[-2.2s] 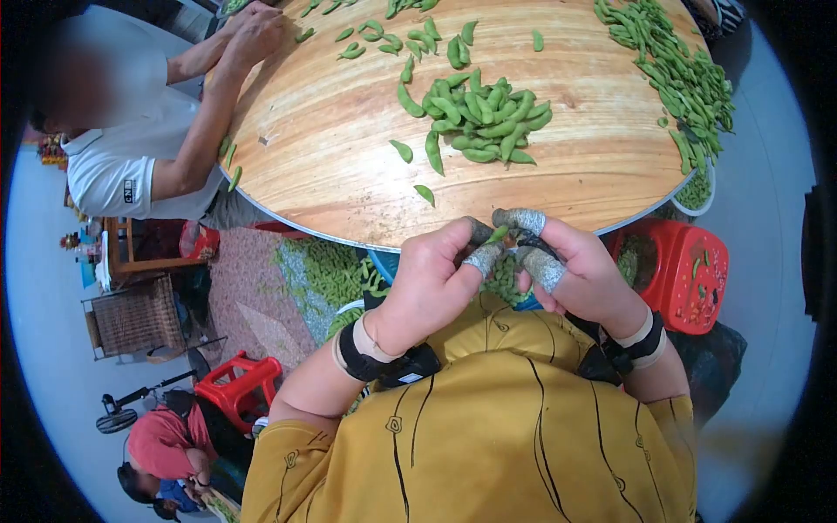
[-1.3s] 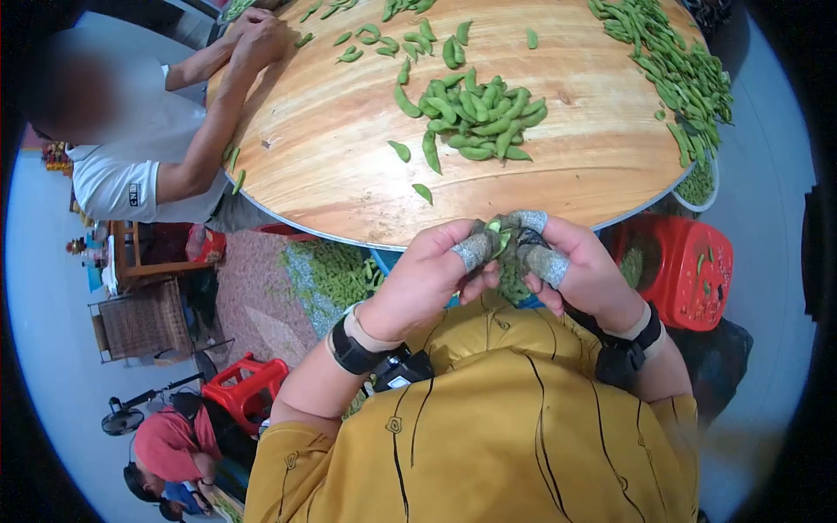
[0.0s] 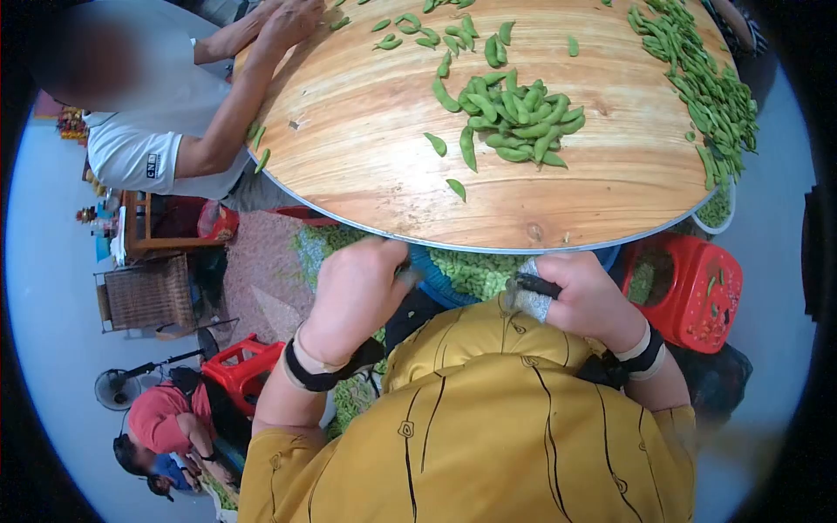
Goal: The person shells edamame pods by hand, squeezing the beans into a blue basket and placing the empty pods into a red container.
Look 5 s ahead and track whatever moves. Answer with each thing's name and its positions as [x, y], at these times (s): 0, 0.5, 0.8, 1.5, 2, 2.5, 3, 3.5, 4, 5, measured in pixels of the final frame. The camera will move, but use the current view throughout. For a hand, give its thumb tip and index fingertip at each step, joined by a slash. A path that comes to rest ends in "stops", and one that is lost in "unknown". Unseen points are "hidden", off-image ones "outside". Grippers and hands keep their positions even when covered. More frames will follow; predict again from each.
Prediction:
green edamame pod: [456, 188] [473, 214] [515, 253] [530, 235] [552, 254] [463, 298] hidden hidden hidden hidden
green edamame pod: [437, 144] [437, 144] [437, 144] [437, 144] [437, 144] [437, 144] [468, 177] [503, 216] [527, 233] [515, 274]
left hand: [416, 279]/[402, 269] [451, 217]/[459, 194] [498, 263]/[505, 238] [502, 244]/[515, 236] [522, 238]/[545, 246] [449, 305]/[443, 294] [418, 159]/[434, 137] [490, 234]/[506, 220] [505, 254]/[513, 237] [515, 288]/[516, 290]
right hand: [519, 305]/[525, 287] [533, 284]/[537, 270] [545, 264]/[530, 251] [551, 263]/[526, 229] [563, 273]/[556, 240] [543, 303]/[540, 286] [546, 299]/[544, 280] [545, 268]/[533, 224] [552, 260]/[524, 231] [536, 297]/[545, 277]

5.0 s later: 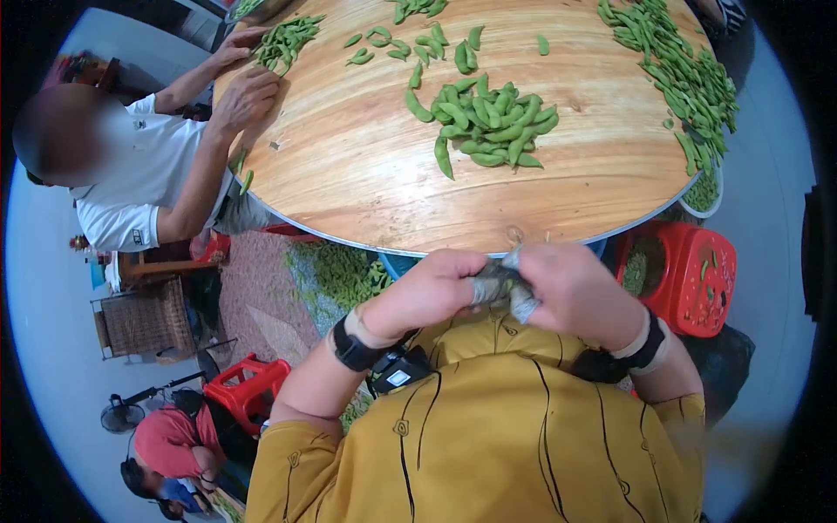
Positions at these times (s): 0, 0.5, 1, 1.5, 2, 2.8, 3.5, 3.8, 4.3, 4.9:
green edamame pod: [443, 157] [441, 149] [467, 207] [504, 227] [519, 263] [496, 246] [484, 237] [397, 284] hidden hidden
green edamame pod: hidden hidden [473, 147] [473, 147] [473, 147] [473, 147] [473, 147] [473, 147] [448, 139] [515, 219]
left hand: [497, 291]/[500, 293] [434, 166]/[422, 159] [457, 232]/[474, 211] [489, 249]/[499, 238] [500, 258]/[515, 257] [483, 266]/[492, 268] [471, 255]/[483, 256] [408, 293]/[414, 268] [418, 160]/[427, 138] [498, 234]/[515, 209]
right hand: [519, 299]/[527, 278] [524, 306]/[522, 292] [530, 268]/[520, 224] [543, 259]/[512, 224] [549, 270]/[514, 243] [518, 277]/[511, 255] [508, 278]/[514, 257] [517, 295]/[527, 278] [541, 286]/[544, 268] [532, 239]/[520, 236]

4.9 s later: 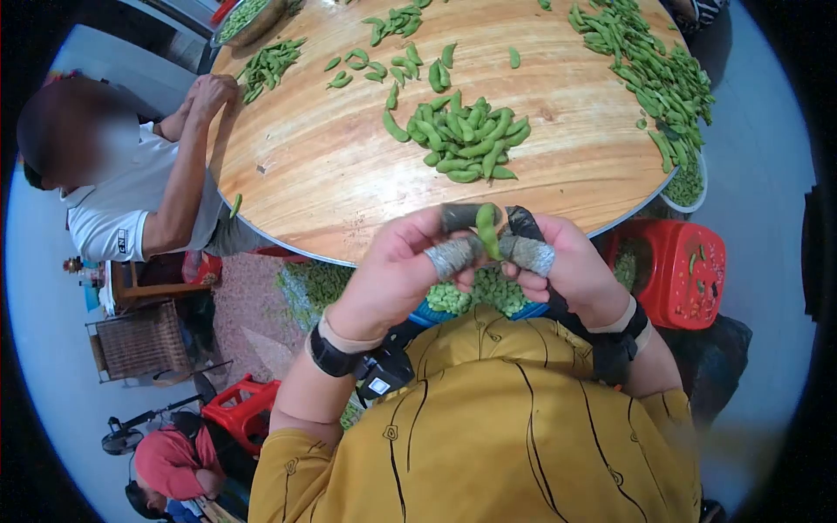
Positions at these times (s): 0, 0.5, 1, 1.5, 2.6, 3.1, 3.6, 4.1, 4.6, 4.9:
green edamame pod: [488, 229] [487, 223] [492, 231] [502, 287] [504, 252] [504, 230] [489, 228] [487, 227] [497, 235] [506, 252]
left hand: [469, 244]/[486, 219] [481, 254]/[493, 238] [467, 251]/[477, 235] [477, 300]/[506, 295] [466, 261]/[485, 243] [484, 242]/[491, 217] [458, 233]/[464, 214] [456, 236]/[462, 219] [477, 241]/[482, 219] [485, 269]/[501, 251]
right hand: [505, 247]/[495, 245] [527, 250]/[505, 214] [527, 259]/[496, 219] [532, 299]/[487, 273] [531, 274]/[507, 248] [526, 253]/[502, 237] [540, 254]/[514, 240] [544, 252]/[522, 234] [531, 240]/[532, 212] [528, 264]/[522, 252]

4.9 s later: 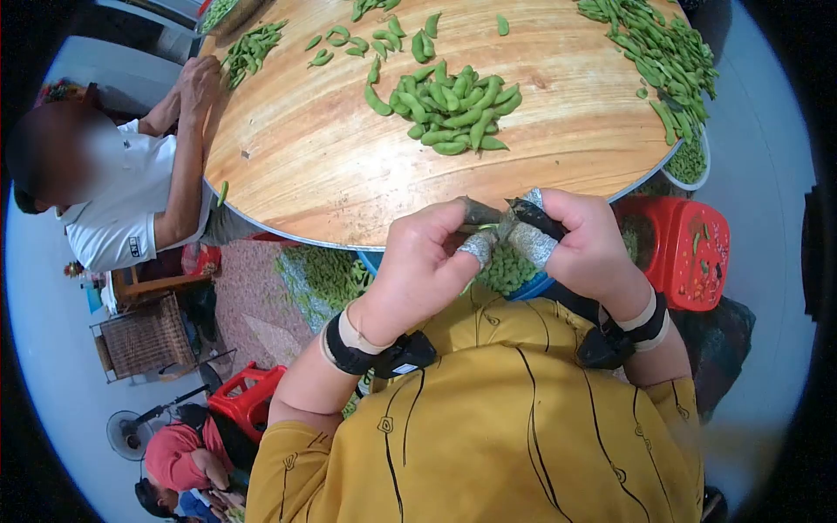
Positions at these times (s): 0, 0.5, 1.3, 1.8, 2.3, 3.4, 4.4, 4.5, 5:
green edamame pod: [497, 229] [484, 247] [495, 287] hidden hidden hidden hidden hidden hidden
green edamame pod husk: hidden [523, 219] [526, 219] [526, 219] [603, 230] hidden hidden hidden hidden
left hand: [474, 247]/[491, 228] [445, 266]/[461, 249] [469, 306]/[477, 297] [350, 304]/[360, 289] [431, 289]/[429, 284] [345, 303]/[353, 293] [403, 247]/[412, 222] [401, 247]/[407, 222] [338, 285]/[341, 272]
right hand: [521, 241]/[514, 228] [525, 256]/[526, 237] [505, 307]/[521, 284] [525, 278]/[513, 255] [615, 237]/[610, 216] [585, 246]/[585, 227] [586, 260]/[586, 240] [585, 261]/[587, 242] [558, 237]/[557, 216]

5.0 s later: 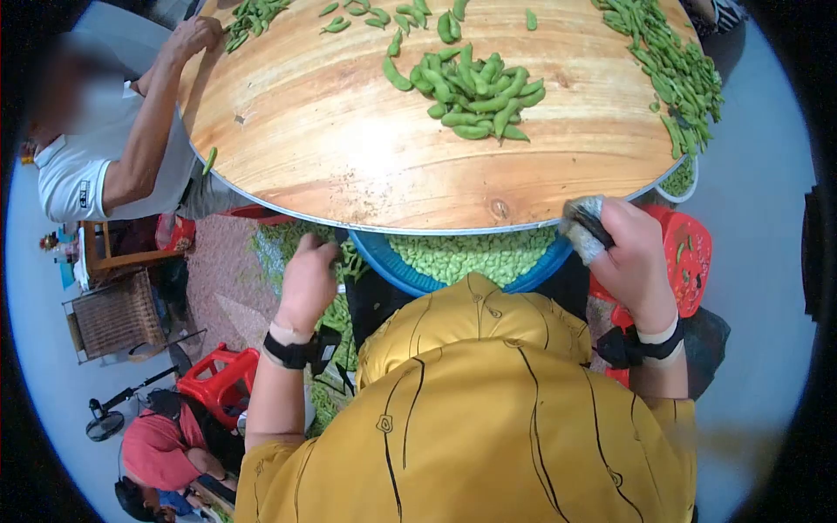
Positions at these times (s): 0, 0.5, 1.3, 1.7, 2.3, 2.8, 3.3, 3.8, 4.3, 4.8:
green edamame pod: [505, 116] [508, 125] [495, 167] [507, 180] [498, 200] [492, 204] [489, 242] [479, 263] [334, 286] hidden
green edamame pod: [515, 133] [515, 133] [515, 133] [515, 133] [515, 133] [515, 133] [515, 133] [515, 133] [515, 133] [502, 177]
left hand: [329, 268]/[333, 254] [386, 277]/[389, 260] [480, 195]/[499, 189] [481, 215]/[488, 201] [473, 223]/[475, 200] [473, 235]/[487, 234] [453, 273]/[485, 260] [439, 290]/[468, 287] [332, 299]/[333, 282] [471, 236]/[479, 220]
right hand: [576, 233]/[578, 212] [520, 139]/[526, 127] [524, 206]/[502, 167] [532, 217]/[500, 167] [521, 219]/[491, 190] [526, 226]/[509, 199] [502, 262]/[509, 235] [489, 269]/[500, 248] [488, 257]/[483, 239] [515, 196]/[519, 179]

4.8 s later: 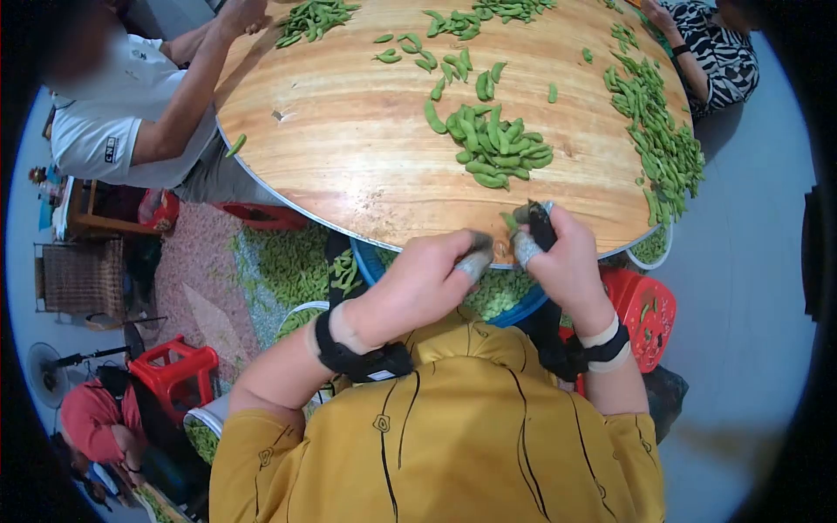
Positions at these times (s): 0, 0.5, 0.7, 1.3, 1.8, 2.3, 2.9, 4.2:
green edamame pod: [510, 222] [495, 236] [494, 242] [493, 244] [463, 276] hidden hidden hidden
green edamame pod: [490, 180] [490, 180] [490, 180] [490, 180] [490, 180] [485, 181] [480, 184] [469, 221]
left hand: [484, 264]/[490, 253] [481, 251]/[494, 249] [475, 264]/[486, 256] [473, 240]/[485, 250] [451, 272]/[451, 291] [384, 281]/[382, 272] [439, 273]/[450, 261] [456, 233]/[465, 224]
right hand: [520, 238]/[524, 225] [521, 269]/[508, 234] [522, 273]/[502, 233] [509, 265]/[495, 230] [504, 252]/[498, 236] [504, 196]/[509, 190] [480, 201]/[497, 190] [496, 254]/[485, 236]

